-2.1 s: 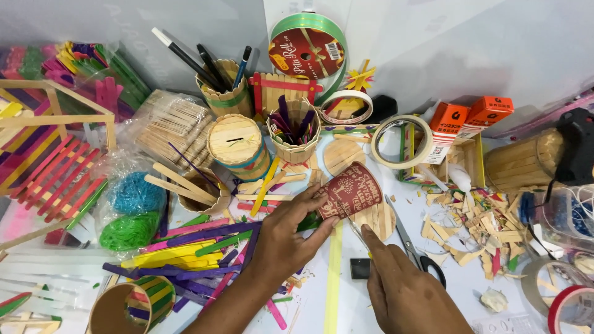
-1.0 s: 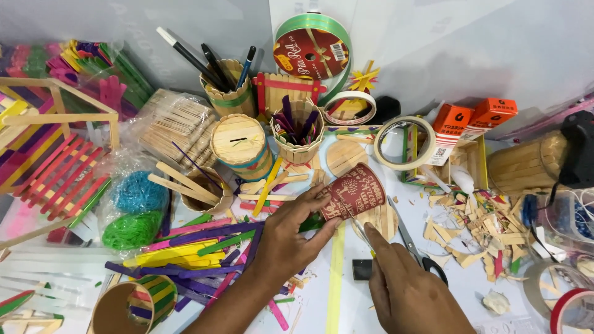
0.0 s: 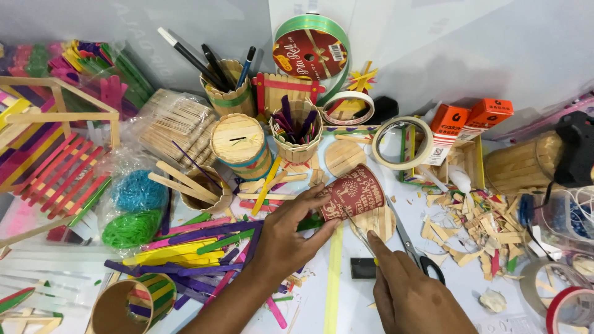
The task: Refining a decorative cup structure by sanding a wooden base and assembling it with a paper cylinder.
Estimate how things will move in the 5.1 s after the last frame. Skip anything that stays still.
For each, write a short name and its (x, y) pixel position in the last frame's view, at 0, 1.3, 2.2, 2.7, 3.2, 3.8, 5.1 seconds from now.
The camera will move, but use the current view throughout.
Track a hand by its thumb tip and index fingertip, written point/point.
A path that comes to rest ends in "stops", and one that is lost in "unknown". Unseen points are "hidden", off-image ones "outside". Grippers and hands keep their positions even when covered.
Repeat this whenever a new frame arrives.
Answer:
yellow utility knife: (375, 259) (368, 252) (365, 250) (367, 251) (366, 250) (361, 245) (357, 244)
left hand: (337, 225)/(328, 198) (336, 221)/(327, 194) (334, 220)/(325, 192) (335, 226)/(323, 188) (333, 225)/(320, 184) stops
right hand: (379, 280)/(372, 232) (371, 276)/(365, 228) (364, 272)/(361, 225) (371, 276)/(365, 227) (366, 275)/(363, 226) (365, 266)/(359, 221) (357, 262)/(354, 218)

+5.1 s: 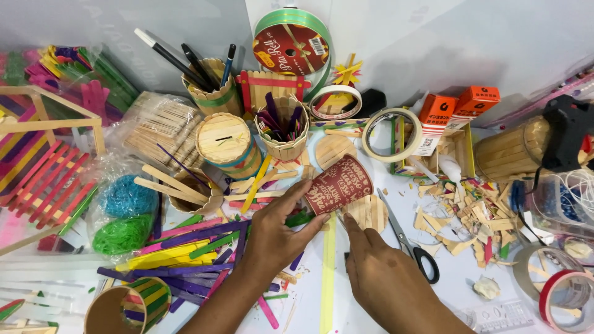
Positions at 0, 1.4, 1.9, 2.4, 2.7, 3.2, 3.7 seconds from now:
left hand: (325, 219)/(308, 180) (328, 225)/(318, 186) stops
right hand: (351, 257)/(346, 213) (359, 267)/(354, 220) (356, 257)/(348, 216) (362, 270)/(356, 223) (359, 266)/(353, 219) (361, 262)/(350, 217) (371, 271)/(356, 223)

